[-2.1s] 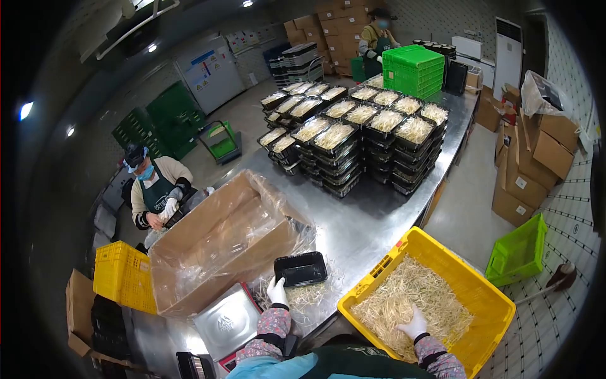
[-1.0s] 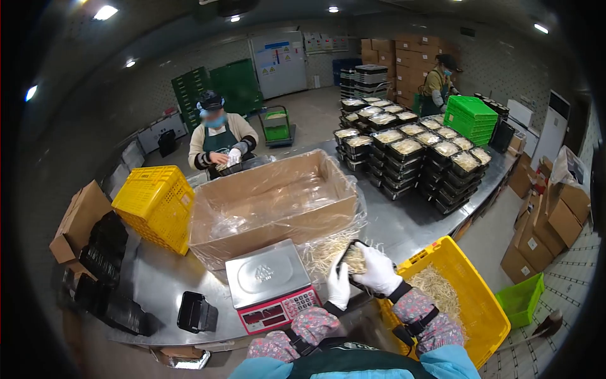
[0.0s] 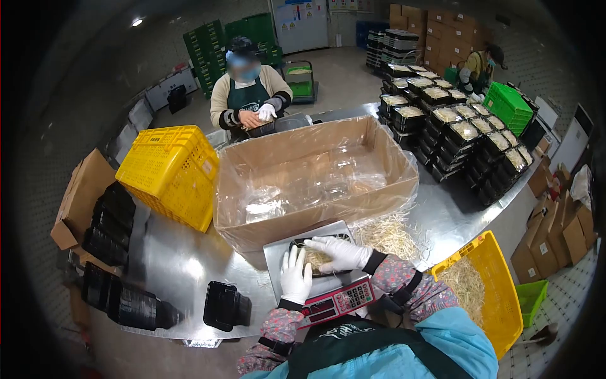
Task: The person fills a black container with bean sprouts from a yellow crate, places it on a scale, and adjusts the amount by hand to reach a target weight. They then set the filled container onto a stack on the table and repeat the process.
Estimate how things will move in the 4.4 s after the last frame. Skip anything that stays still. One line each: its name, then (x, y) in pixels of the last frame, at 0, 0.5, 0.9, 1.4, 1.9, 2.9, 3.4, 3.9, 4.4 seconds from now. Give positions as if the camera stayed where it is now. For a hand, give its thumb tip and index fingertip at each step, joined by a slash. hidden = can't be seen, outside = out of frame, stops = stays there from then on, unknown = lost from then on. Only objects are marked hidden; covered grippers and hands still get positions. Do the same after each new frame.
black plastic container: (221, 305) (221, 305) (221, 305) (221, 305) (221, 305) (223, 306) (217, 300) (212, 261) (437, 247)
left hand: (309, 265)/(303, 249) (318, 258)/(318, 244) (312, 258)/(313, 248) (291, 265)/(286, 249) (314, 258)/(311, 243) (236, 316)/(232, 311) (224, 308)/(219, 307) (218, 274)/(214, 272) (426, 259)/(431, 253)
right hand: (321, 269)/(307, 241) (349, 260)/(336, 232) (359, 232)/(360, 230) (345, 240)/(341, 230) (318, 260)/(318, 242) (327, 232)/(324, 238) (315, 261)/(310, 241) (361, 261)/(360, 247) (445, 293)/(452, 282)

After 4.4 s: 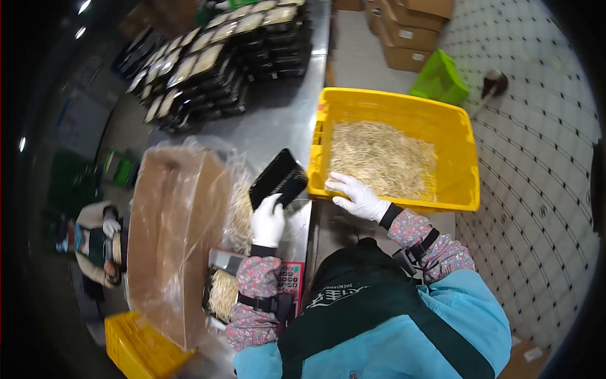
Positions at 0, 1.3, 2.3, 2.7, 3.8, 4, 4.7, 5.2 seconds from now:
black plastic container: (277, 182) (272, 161) (272, 161) (272, 161) (272, 161) (272, 161) (272, 161) (264, 168)
handful of bean sprouts: hidden hidden hidden hidden hidden (384, 142) (365, 154) (386, 133)
left hand: (279, 205)/(278, 194) (359, 155)/(355, 138) (369, 167)/(375, 150) (374, 147)/(368, 132) (350, 181)/(354, 163) (363, 171)/(374, 154) (251, 172)/(235, 170) (249, 184)/(246, 180)
right hand: (336, 201)/(330, 184) (401, 143)/(402, 131) (395, 149)/(391, 136) (380, 142)/(387, 134) (391, 163)/(392, 153) (389, 149)/(387, 139) (372, 161)/(371, 147) (383, 135)/(380, 125)

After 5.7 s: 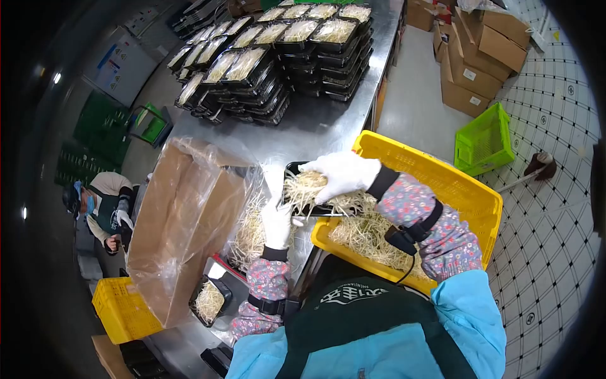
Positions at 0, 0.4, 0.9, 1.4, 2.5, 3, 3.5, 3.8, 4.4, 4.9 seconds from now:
black plastic container: (313, 189) (281, 198) (276, 182) stops
handful of bean sprouts: (308, 188) (281, 199) (276, 181) stops
left hand: (288, 204)/(287, 187) (263, 224)/(261, 211) (258, 203)/(252, 200) (373, 235)/(382, 203) (384, 219)/(386, 207) (370, 225)/(362, 216) (367, 217)/(358, 212) stops
right hand: (319, 201)/(305, 171) (323, 169)/(317, 150) (396, 184)/(395, 176) (440, 238)/(449, 229) (408, 221)/(415, 218) (431, 202)/(439, 195) (417, 212)/(417, 206) (428, 246)/(444, 231) (419, 263)/(424, 241) (421, 256)/(421, 247)

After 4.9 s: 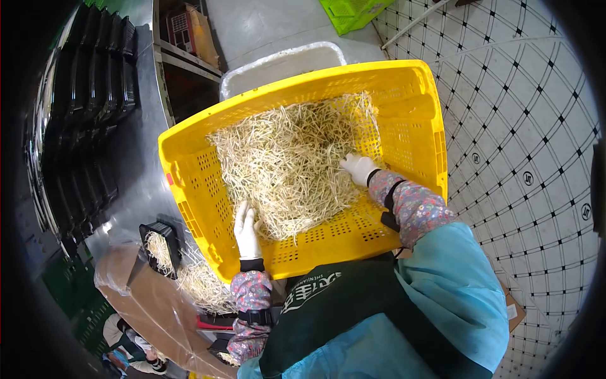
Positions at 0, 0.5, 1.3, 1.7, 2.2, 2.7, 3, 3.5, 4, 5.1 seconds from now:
handful of bean sprouts: hidden hidden hidden hidden hidden hidden hidden hidden (283, 177) (273, 189)
left hand: (250, 212)/(245, 202) (249, 212)/(245, 202) (265, 198)/(260, 186) (252, 194)/(251, 188) (243, 195)/(221, 182) (278, 221)/(260, 194) (277, 225)/(259, 190) (274, 229)/(270, 192) (275, 200)/(266, 154) (268, 215)/(256, 201)
right hand: (353, 176)/(347, 165) (326, 189)/(336, 181) (275, 211)/(275, 180) (297, 159)/(300, 139) (263, 143)/(265, 124) (290, 224)/(277, 188) (300, 218)/(278, 186) (288, 180)/(273, 152) (300, 195)/(284, 152) (289, 178)/(289, 177)

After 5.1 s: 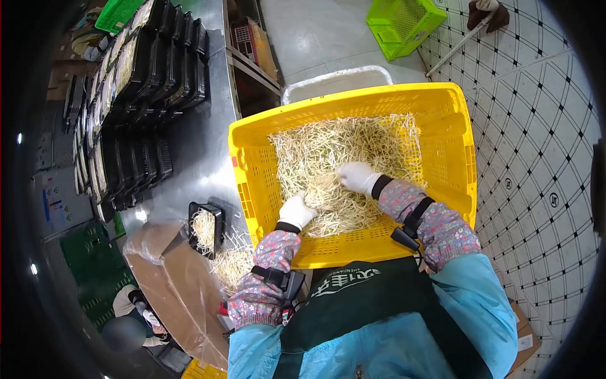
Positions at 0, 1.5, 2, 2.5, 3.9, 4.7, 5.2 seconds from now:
black plastic container: hidden (295, 371) (295, 371) (298, 374) (294, 229) (271, 243) (189, 238)
handful of bean sprouts: (324, 188) (320, 181) (324, 184) (320, 203) (285, 243) (268, 241) (189, 238)
left hand: (316, 210)/(306, 197) (252, 359)/(244, 357) (307, 366)/(306, 372) (310, 373)/(309, 375) (296, 259)/(288, 263) (272, 264)/(264, 265) (208, 263)/(201, 267)
right hand: (340, 180)/(339, 179) (334, 185)/(323, 162) (322, 178)/(322, 152) (314, 195)/(314, 173) (302, 264)/(297, 251) (265, 263)/(262, 251) (238, 253)/(227, 244)

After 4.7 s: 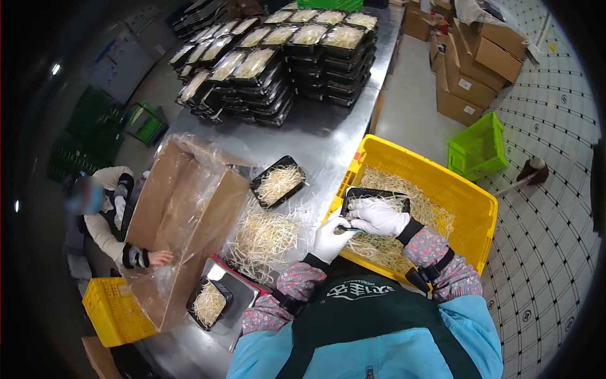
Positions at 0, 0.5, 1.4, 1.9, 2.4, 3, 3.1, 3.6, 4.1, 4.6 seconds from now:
black plastic container: (376, 210) (282, 172) (274, 177) stops
handful of bean sprouts: (375, 208) (283, 172) (268, 180) (273, 177) stops
left hand: (355, 230)/(348, 227) (277, 202)/(269, 200) (295, 175)/(292, 167) (333, 194)/(320, 167) (363, 219)/(353, 222) (350, 224)/(333, 232) (354, 225)/(337, 234) (348, 217)/(343, 232) (368, 206)/(359, 221) (394, 210)/(371, 214)
right hand: (354, 224)/(352, 217) (383, 188)/(379, 179) (406, 213)/(403, 206) (444, 214)/(446, 208) (392, 192)/(400, 177) (383, 190)/(394, 175) (384, 190)/(395, 180) (380, 191)/(393, 179) (383, 199)/(389, 188) (408, 213)/(416, 206)

